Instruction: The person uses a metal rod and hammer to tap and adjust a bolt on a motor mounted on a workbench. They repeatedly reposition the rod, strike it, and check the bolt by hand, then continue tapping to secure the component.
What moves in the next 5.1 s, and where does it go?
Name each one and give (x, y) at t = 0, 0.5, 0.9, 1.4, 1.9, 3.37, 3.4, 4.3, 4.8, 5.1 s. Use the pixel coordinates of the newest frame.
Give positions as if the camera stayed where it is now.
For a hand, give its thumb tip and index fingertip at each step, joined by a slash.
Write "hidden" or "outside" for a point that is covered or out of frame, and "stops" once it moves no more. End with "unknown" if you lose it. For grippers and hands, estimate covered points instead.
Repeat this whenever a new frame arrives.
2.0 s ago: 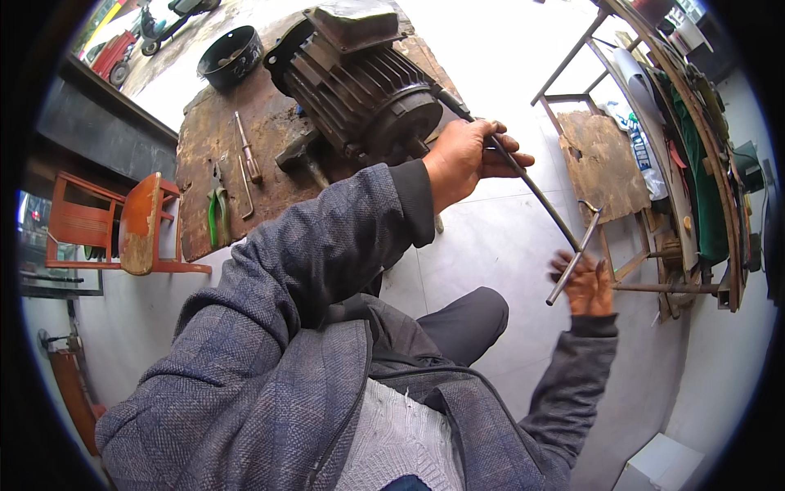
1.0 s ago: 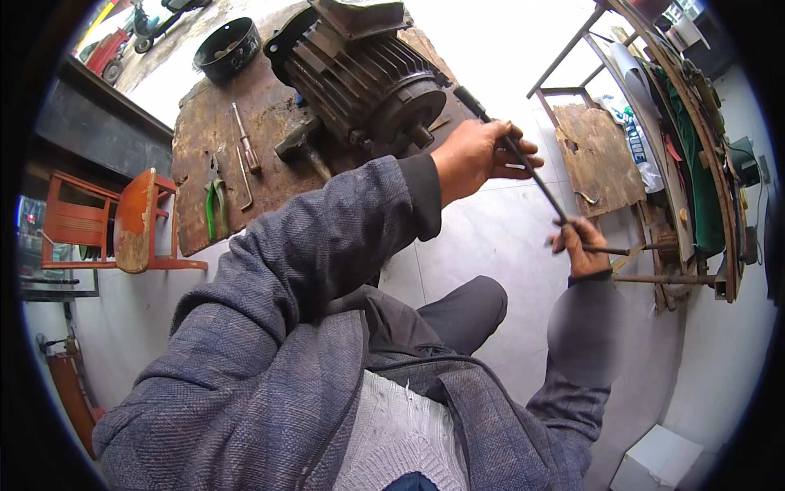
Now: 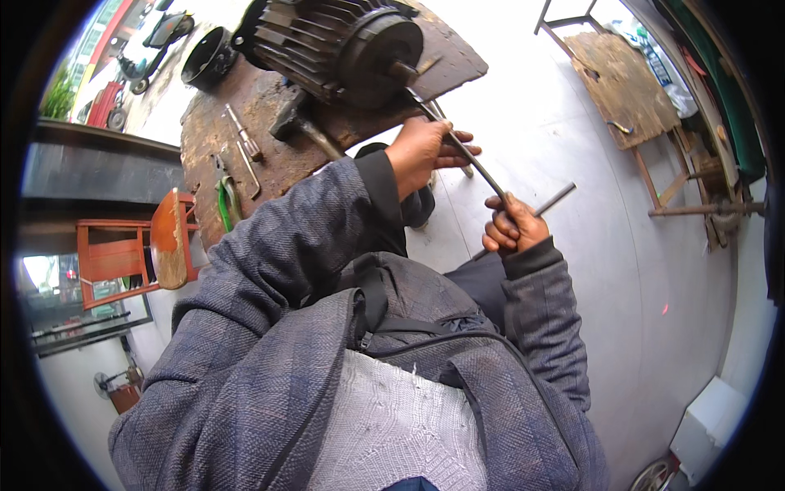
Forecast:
T-handle socket wrench: (472, 162) (483, 142) (482, 149) (477, 157) (476, 166) (507, 108) (507, 107) (517, 102) (529, 94) (533, 95)
left hand: (447, 123)/(461, 132) (462, 117)/(477, 126) (460, 119)/(476, 131) (454, 123)/(470, 135) (447, 125)/(464, 139) (476, 52)/(492, 70) (476, 51)/(492, 70) (475, 51)/(497, 60) (486, 45)/(509, 59) (486, 46)/(510, 58)
right hand: (512, 191)/(489, 204) (545, 179)/(545, 173) (532, 209)/(517, 193) (553, 212)/(554, 188) (521, 210)/(514, 198) (582, 182)/(532, 182) (579, 180)/(536, 183) (560, 203)/(540, 173) (599, 161)/(601, 136) (629, 168)/(594, 156)

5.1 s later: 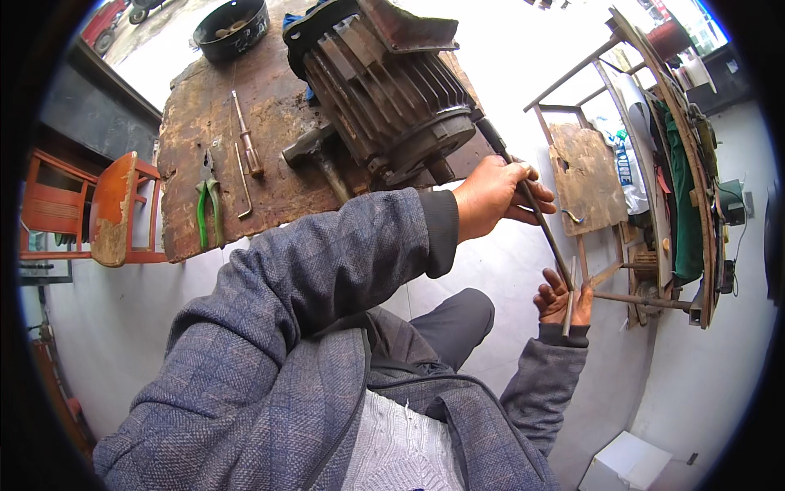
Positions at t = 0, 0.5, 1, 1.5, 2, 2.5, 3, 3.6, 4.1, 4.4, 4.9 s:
T-handle socket wrench: (536, 209) (538, 211) (536, 213) (531, 216) (540, 213) (540, 209) (555, 259) (184, 148) (200, 123) (199, 130) (186, 157)
hammer: (331, 174) (331, 174) (331, 174) (331, 174) (331, 174) (331, 174) (331, 174) (331, 174) (333, 179) (318, 178) (417, 173)
left hand: (528, 167)/(539, 182) (523, 166)/(540, 179) (524, 164)/(535, 178) (525, 169)/(536, 190) (534, 173)/(546, 184) (536, 173)/(549, 192) (561, 213)/(563, 239) (217, 23)/(223, 48) (232, 72)/(228, 65) (224, 91)/(230, 81) (230, 128)/(234, 68)
right hand: (586, 278)/(560, 261) (570, 282)/(557, 267) (554, 273)/(564, 271) (548, 279)/(558, 284) (560, 274)/(569, 276) (559, 280)/(568, 277) (553, 333)/(559, 326) (470, 303)/(479, 283) (355, 225)/(373, 191) (338, 220)/(353, 190) (439, 207)/(461, 194)

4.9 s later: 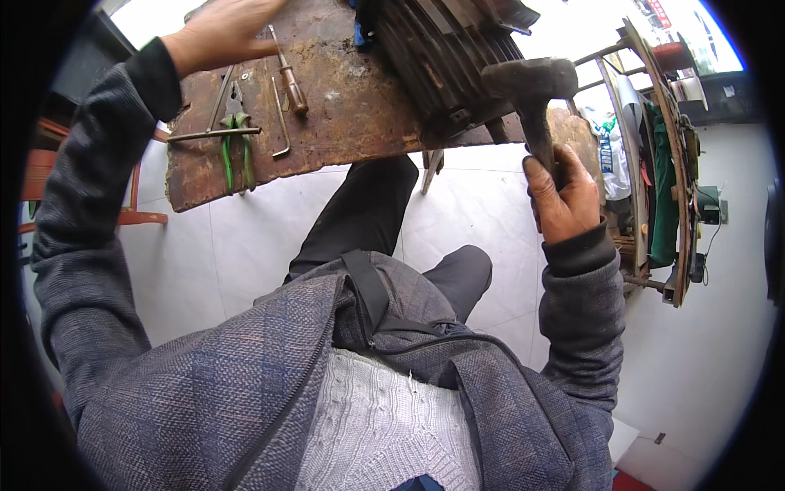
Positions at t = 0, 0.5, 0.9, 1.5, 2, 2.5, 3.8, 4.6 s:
hammer: (537, 129) (514, 138) (513, 137) (519, 148) (513, 140) (264, 96) (251, 87) (274, 112)
small dark bolt: hidden hidden hidden hidden hidden (456, 147) (463, 134) (460, 128)
left hand: (273, 59)/outside (460, 127)/(468, 32) (464, 130)/(468, 32) (466, 130)/(468, 32) (441, 157)/(420, 66) (293, 28)/(282, 59) (280, 54)/(258, 67) (438, 96)/(515, 33)
right hand: (524, 161)/(529, 154) (521, 162)/(524, 167) (520, 155)/(522, 164) (524, 160)/(526, 183) (509, 169)/(497, 179) (460, 147)/(454, 151) (473, 125)/(449, 145) (469, 122)/(446, 144)

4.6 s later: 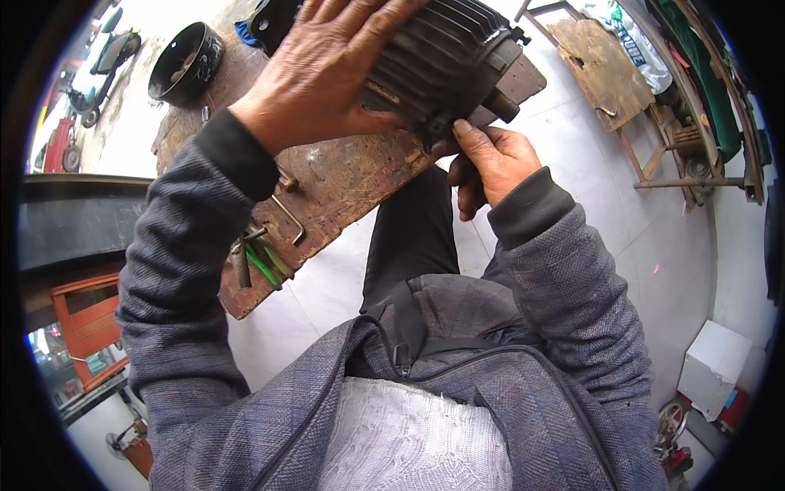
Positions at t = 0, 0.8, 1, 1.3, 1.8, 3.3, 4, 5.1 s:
finned electric motor: (411, 55) (409, 51) (405, 48) (403, 50) (418, 34) (407, 29) (412, 36) (415, 33)
small dark bolt: (453, 130) (457, 129) (468, 139) (488, 147) (509, 128) (486, 110) (490, 107) (482, 92)
left hand: (403, 112)/outside (384, 89)/outside (355, 20)/outside (371, 1)/outside outside outside outside (458, 154)/(427, 104)
right hand: (458, 119)/(447, 156) (463, 121)/(449, 150) (477, 137)/(464, 157) (498, 156)/(487, 146) (513, 141)/(505, 119) (491, 117)/(487, 104) (485, 118)/(486, 101) (485, 102)/(492, 98)

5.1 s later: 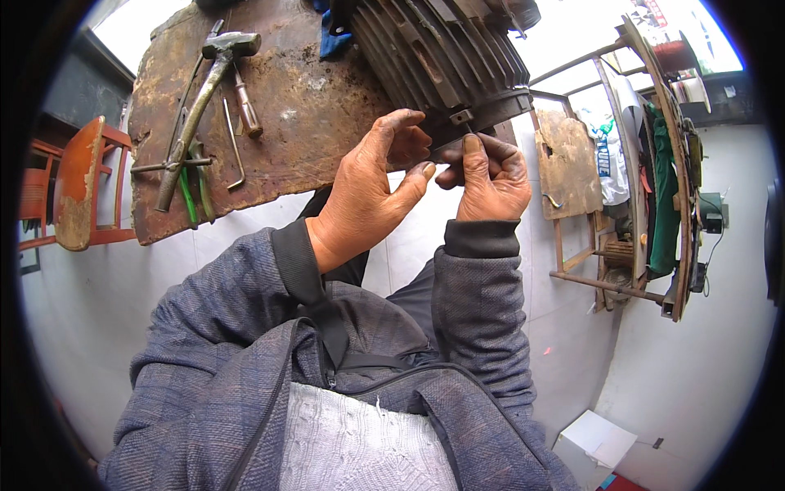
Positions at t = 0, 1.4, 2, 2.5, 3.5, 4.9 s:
small dark bolt: (470, 130) (469, 140) (468, 137) (473, 136) (449, 166) hidden
left hand: (424, 171)/(422, 116) (444, 165)/(443, 141) (451, 159)/(454, 144) (444, 161)/(448, 144) (444, 170)/(444, 168) (342, 142)/(333, 158)
right hand: (468, 139)/(475, 140) (454, 153)/(476, 144) (467, 145)/(467, 149) (479, 138)/(460, 153) (437, 182)/(441, 184) (509, 118)/(505, 117)

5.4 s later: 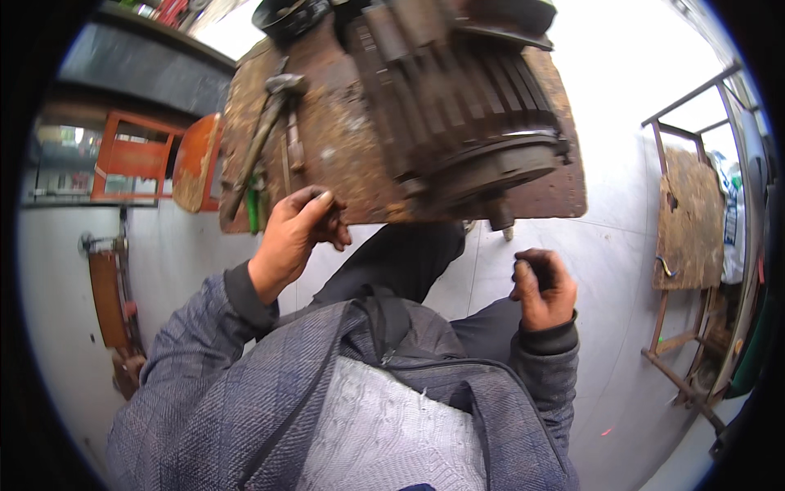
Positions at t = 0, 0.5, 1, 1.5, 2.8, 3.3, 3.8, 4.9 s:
hammer: (263, 129) (263, 129) (281, 126) (268, 213) (521, 213) (507, 213) (327, 193) (277, 177)
left hand: (323, 193)/(337, 205) (207, 211)/(224, 209) (173, 251)/(179, 232) (249, 224)/(257, 218) (445, 199)/(374, 93) (447, 196)/(383, 88) (270, 169)/(282, 162) (375, 232)/(413, 217)
right hand: (517, 262)/(517, 257) (323, 230)/(334, 210) (266, 142)/(283, 123) (248, 218)/(273, 102) (484, 211)/(523, 212) (480, 214)/(536, 213) (330, 210)/(356, 189) (449, 216)/(466, 201)

